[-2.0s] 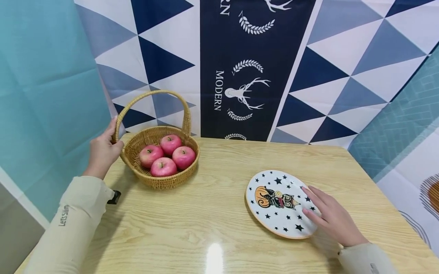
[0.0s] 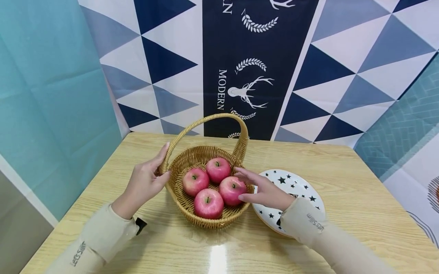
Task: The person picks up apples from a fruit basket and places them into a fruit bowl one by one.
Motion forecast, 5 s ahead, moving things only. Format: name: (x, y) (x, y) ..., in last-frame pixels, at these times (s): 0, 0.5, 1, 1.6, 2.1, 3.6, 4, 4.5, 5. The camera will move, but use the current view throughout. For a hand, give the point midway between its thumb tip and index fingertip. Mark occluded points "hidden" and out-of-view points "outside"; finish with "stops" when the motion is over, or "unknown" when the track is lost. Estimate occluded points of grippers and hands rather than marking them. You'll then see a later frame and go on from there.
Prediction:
red apple: (209, 204) (208, 203) (208, 203) (207, 202) (205, 203) (210, 195) (214, 191) (226, 188) (239, 185)
right hand: (243, 182) (223, 192) (215, 192) (209, 196) (207, 200) (212, 195) (217, 191) (229, 189) (241, 188)

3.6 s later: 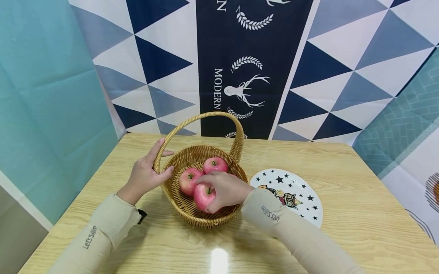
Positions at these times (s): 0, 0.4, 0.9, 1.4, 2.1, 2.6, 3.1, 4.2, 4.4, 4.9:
red apple: (206, 196) (210, 193) (222, 189) (235, 186) (246, 184) (263, 183) (278, 184) (307, 180) (307, 178) (310, 181)
right hand: (209, 197) (213, 193) (225, 190) (238, 189) (249, 186) (265, 184) (281, 187) (308, 181) (311, 177) (313, 179)

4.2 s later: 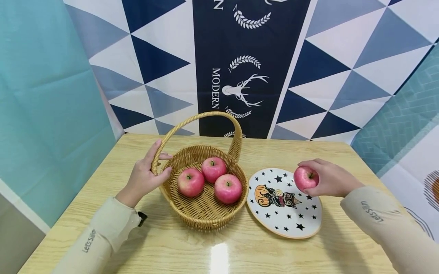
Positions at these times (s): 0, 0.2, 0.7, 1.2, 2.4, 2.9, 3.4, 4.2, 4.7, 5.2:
red apple: (306, 179) (305, 177) (306, 179) (302, 186) (287, 185) (291, 186) (295, 191) (285, 191) stops
right hand: (308, 180) (310, 177) (312, 178) (309, 183) (297, 180) (299, 179) (299, 170) (282, 161) (259, 165) (239, 168)

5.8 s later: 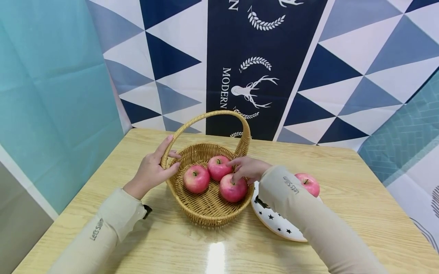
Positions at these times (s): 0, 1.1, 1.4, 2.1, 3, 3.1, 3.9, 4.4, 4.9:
red apple: (233, 188) (228, 192) (229, 188) (238, 175) (249, 171) (253, 170) (269, 172) (273, 173) (278, 176)
right hand: (237, 174) (229, 192) (230, 187) (240, 173) (254, 170) (258, 170) (274, 171) (278, 173) (283, 175)

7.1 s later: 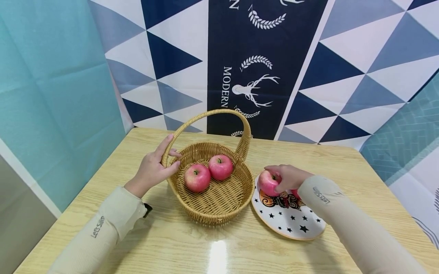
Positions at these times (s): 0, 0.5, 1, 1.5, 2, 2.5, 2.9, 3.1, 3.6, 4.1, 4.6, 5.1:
right hand: (278, 180) (269, 163) (254, 163) (231, 161) (210, 165) (195, 169) (189, 169) (193, 170) (198, 176) (199, 179) (202, 182) (204, 175)

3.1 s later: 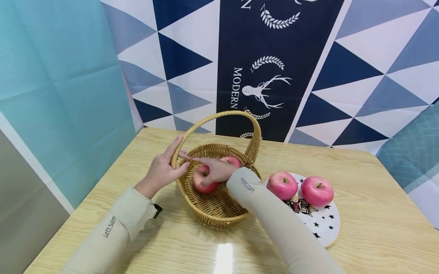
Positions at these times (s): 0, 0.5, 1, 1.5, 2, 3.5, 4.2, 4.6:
red apple: (204, 180) (203, 181) (203, 183) (203, 185) (204, 179) (247, 177) (273, 178) (293, 182)
right hand: (202, 172) (206, 177) (208, 180) (211, 184) (212, 177) (253, 173) (280, 176) (300, 181)

